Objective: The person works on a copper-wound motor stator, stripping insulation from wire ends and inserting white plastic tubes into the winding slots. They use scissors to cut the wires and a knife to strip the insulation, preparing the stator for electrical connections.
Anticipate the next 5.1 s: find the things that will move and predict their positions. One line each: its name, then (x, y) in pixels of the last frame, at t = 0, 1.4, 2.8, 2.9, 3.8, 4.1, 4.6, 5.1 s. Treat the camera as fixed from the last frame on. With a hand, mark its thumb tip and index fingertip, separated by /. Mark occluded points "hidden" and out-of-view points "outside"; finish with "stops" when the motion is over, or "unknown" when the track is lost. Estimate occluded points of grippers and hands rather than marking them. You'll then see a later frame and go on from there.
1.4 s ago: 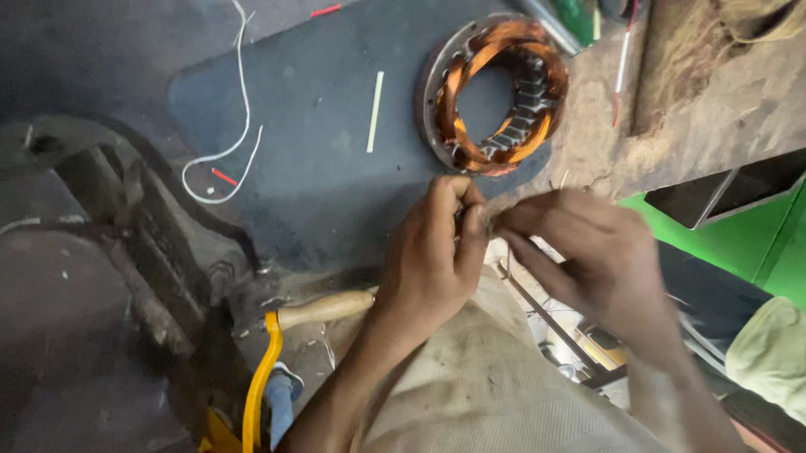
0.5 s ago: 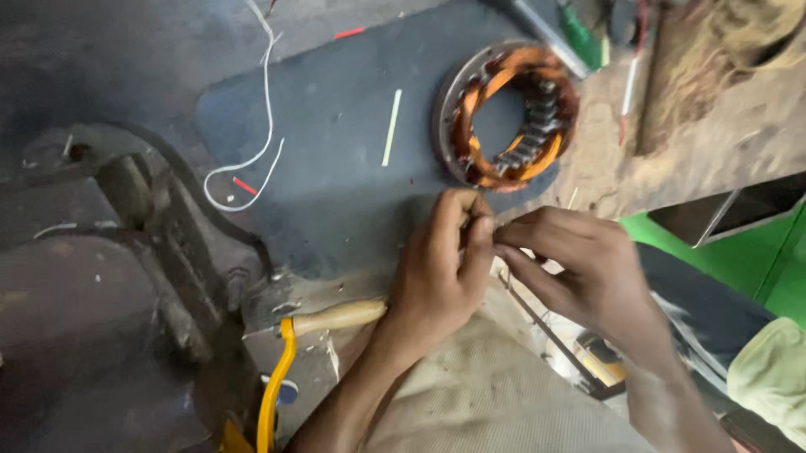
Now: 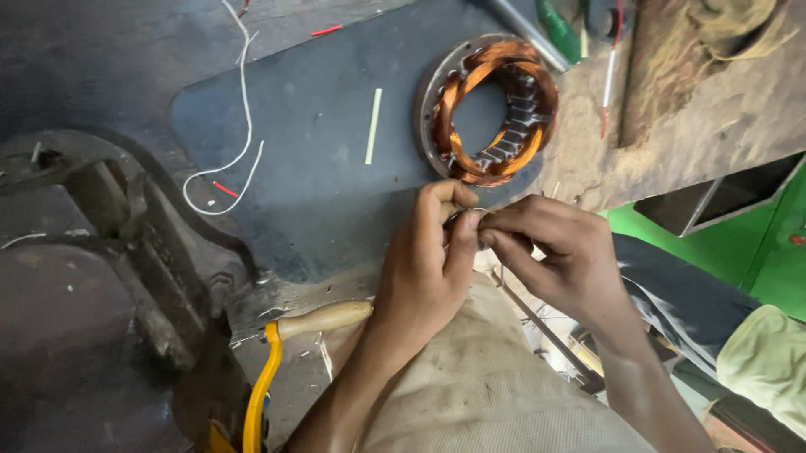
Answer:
left hand: (472, 215)/(465, 197) (463, 216)/(454, 205) (465, 216)/(460, 206) (466, 224)/(463, 213) (469, 220)/(466, 210) (471, 220)/(466, 209) (476, 224)/(477, 218) (478, 227)/(472, 219)
right hand: (494, 237)/(489, 223) (493, 236)/(498, 215) (498, 245)/(497, 234) (500, 216)/(498, 196) (505, 247)/(502, 232) (500, 250)/(499, 244) (493, 214)/(491, 204) (494, 234)/(505, 225)

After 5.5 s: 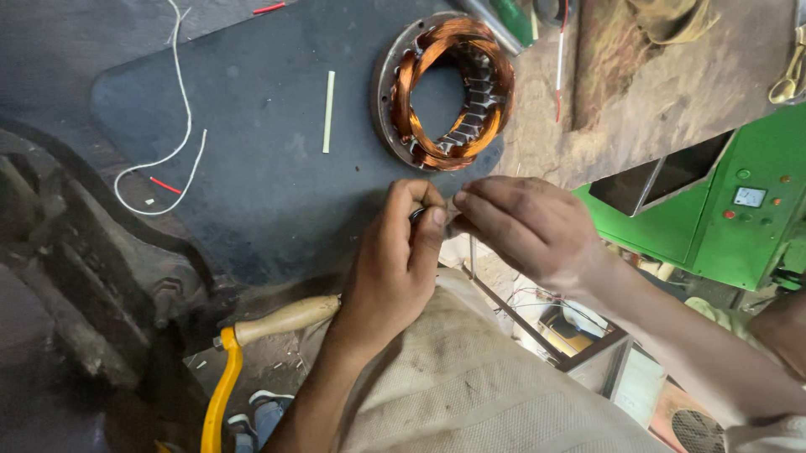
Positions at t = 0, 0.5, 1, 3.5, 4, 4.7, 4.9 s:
grey-handled scissors: (550, 9) (550, 9) hidden (539, 303) (446, 271) (589, 114) (564, 107)
black lead wire: (417, 214) (415, 212) (419, 213) (415, 212) (412, 231) (408, 258) (411, 262)
left hand: (438, 211)/(432, 210) (434, 210)/(430, 206) (436, 208)/(431, 204) (433, 219)/(435, 214) (431, 237)/(434, 223) (431, 263)/(415, 225) (417, 256)/(414, 232)
right hand: (462, 220)/(466, 196) (466, 215)/(471, 206) (451, 228)/(453, 215) (516, 383)/(497, 351) (414, 343)/(460, 306) (581, 147)/(620, 108) (576, 126)/(604, 101)

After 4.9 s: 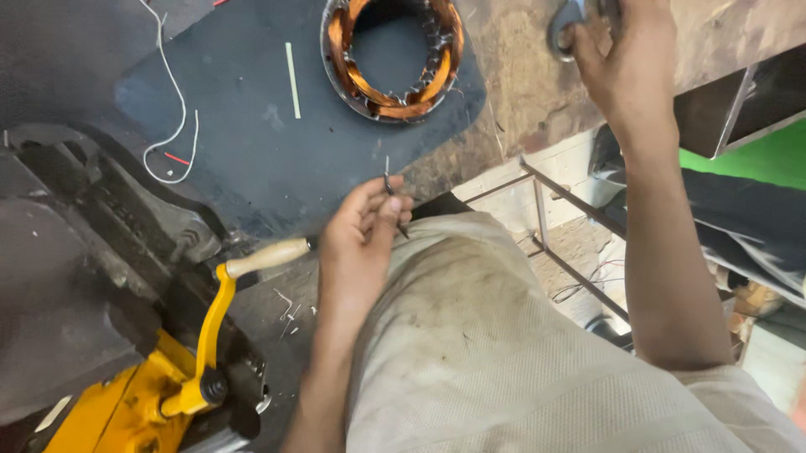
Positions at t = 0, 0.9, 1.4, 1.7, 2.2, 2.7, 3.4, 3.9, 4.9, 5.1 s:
grey-handled scissors: (577, 18) (592, 39) stops
black lead wire: (394, 208) (425, 217) (424, 168) (433, 149) (426, 145) (431, 149) (447, 130) (437, 126) (442, 132) (443, 135)
white sleeve tube: hidden (473, 242) (492, 162) (496, 148) (485, 164) hidden hidden hidden (482, 133) (462, 137)
left hand: (396, 201)/(398, 180) (441, 220)/(442, 195) (430, 170)/(424, 152) (437, 156)/(432, 127) (430, 147)/(414, 112) (437, 151)/(420, 115) (446, 147)/(455, 108) (435, 135)/(431, 119) (431, 139)/(431, 126) (438, 141)/(440, 128)
right hand: (584, 36)/outside (492, 251)/(490, 239) (517, 174)/(522, 150) (521, 155)/(524, 136) (497, 176)/(499, 149) (437, 153)/(431, 132) (453, 143)/(450, 120) (447, 138)/(438, 119) (500, 137)/(503, 119) (484, 144)/(489, 123)

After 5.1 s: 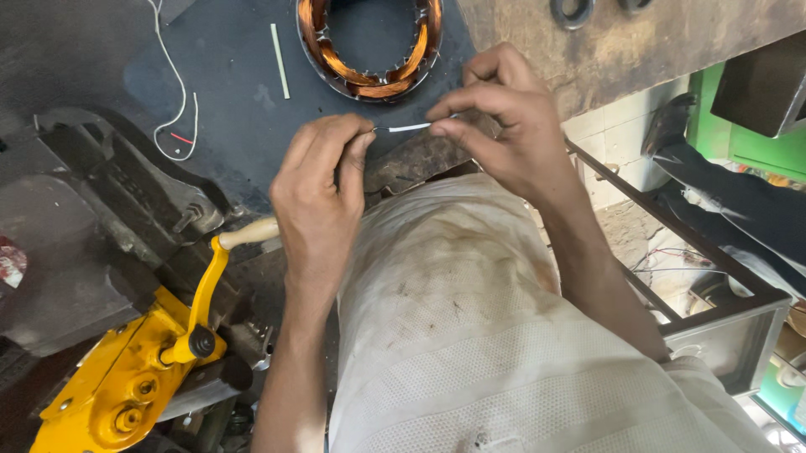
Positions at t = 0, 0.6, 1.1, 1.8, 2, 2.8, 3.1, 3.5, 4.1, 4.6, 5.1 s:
black lead wire: (370, 131) (343, 150) (358, 181) (366, 258) (360, 258) (305, 202) (206, 197) (90, 324) (47, 388) (115, 440) (102, 433)
pale yellow sleeve tube: (280, 60) (280, 60) (280, 60) (280, 60) (280, 60) (280, 60) (280, 60) (280, 60) (303, 127) (472, 204) (557, 166)
white sleeve tube: (416, 126) (396, 106) (239, 118) stops
left hand: (366, 137)/(364, 124) (365, 129)/(362, 121) (331, 177)/(320, 143) (362, 244)/(370, 233) (352, 256)/(363, 241) (445, 314)/(439, 299) (437, 309)/(443, 278) (333, 438)/(335, 416) (329, 376)/(308, 343) (449, 403)/(440, 402) (447, 371)/(446, 390)
right hand: (431, 135)/(435, 112) (432, 133)/(440, 105) (387, 225)/(381, 217) (399, 232)/(392, 214) (428, 250)/(422, 229) (492, 282)/(489, 265) (461, 286)/(457, 268) (251, 184)/(218, 126) (311, 242)/(287, 198) (481, 315)/(502, 332) (596, 286)/(602, 239)

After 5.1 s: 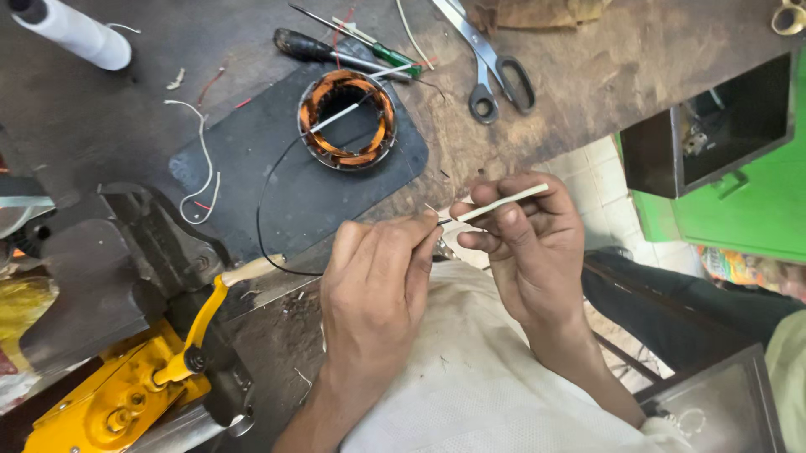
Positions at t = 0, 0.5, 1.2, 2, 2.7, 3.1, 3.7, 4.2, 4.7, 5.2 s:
black lead wire: (262, 239) (272, 246) (279, 232) (467, 235) (376, 201) (386, 228) (393, 207) (393, 198) (390, 200) hidden
pale yellow sleeve tube: (501, 203) (494, 221) (451, 230) (394, 225) (401, 243) (418, 256) (427, 242) (429, 237) (426, 234) (419, 226)
white sleeve tube: (334, 118) (334, 118) (334, 118) (334, 118) (334, 118) (334, 118) (364, 103) (347, 115) (342, 129) (335, 140)
left hand: (432, 241)/(428, 221) (434, 242)/(428, 197) (411, 248)/(416, 185) (367, 228)/(368, 209) (374, 231)/(373, 209) (355, 217)/(358, 196) (376, 195)/(384, 180) (381, 195)/(381, 180) (370, 199)/(378, 186) (364, 208)/(373, 192)
right hand: (511, 210)/(508, 189) (480, 228)/(492, 208) (437, 248)/(438, 224) (680, 277)/(652, 271) (401, 250)/(404, 227) (408, 247)/(412, 236) (413, 234)/(416, 217) (407, 222)/(414, 210) stops

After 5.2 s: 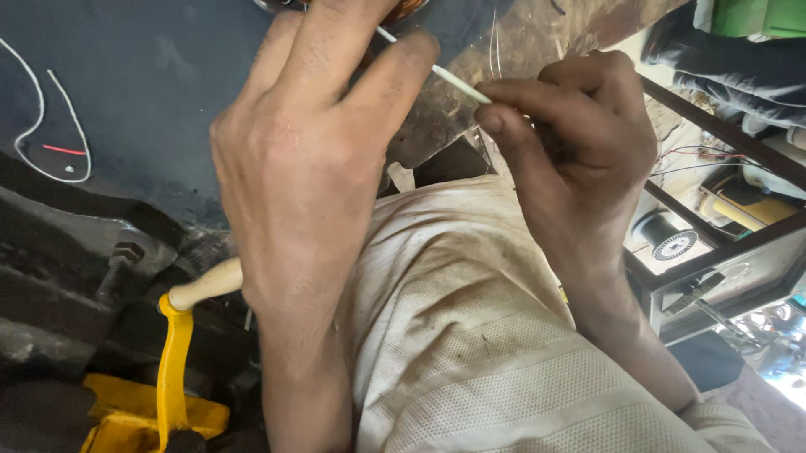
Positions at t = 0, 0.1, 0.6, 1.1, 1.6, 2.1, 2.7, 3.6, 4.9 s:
black lead wire: hidden hidden hidden (431, 131) (426, 163) (419, 201) (406, 189) (444, 187) hidden
pale yellow sleeve tube: (463, 86) (461, 84) (453, 78) (404, 84) (408, 17) outside outside (418, 99) (420, 112)
left hand: (383, 107)/(404, 64) (381, 103)/(401, 63) (384, 100)/(402, 51) (403, 114)/(386, 90) (400, 57)/(374, 24) (392, 31)/outside (369, 17)/outside (435, 108)/(395, 89) (437, 143)/(398, 100)
right hand: (477, 112)/(497, 95) (480, 106)/(492, 97) (477, 98)/(473, 96) (444, 125)/(428, 103) outside outside outside (493, 51)/outside (489, 63)/(468, 36)

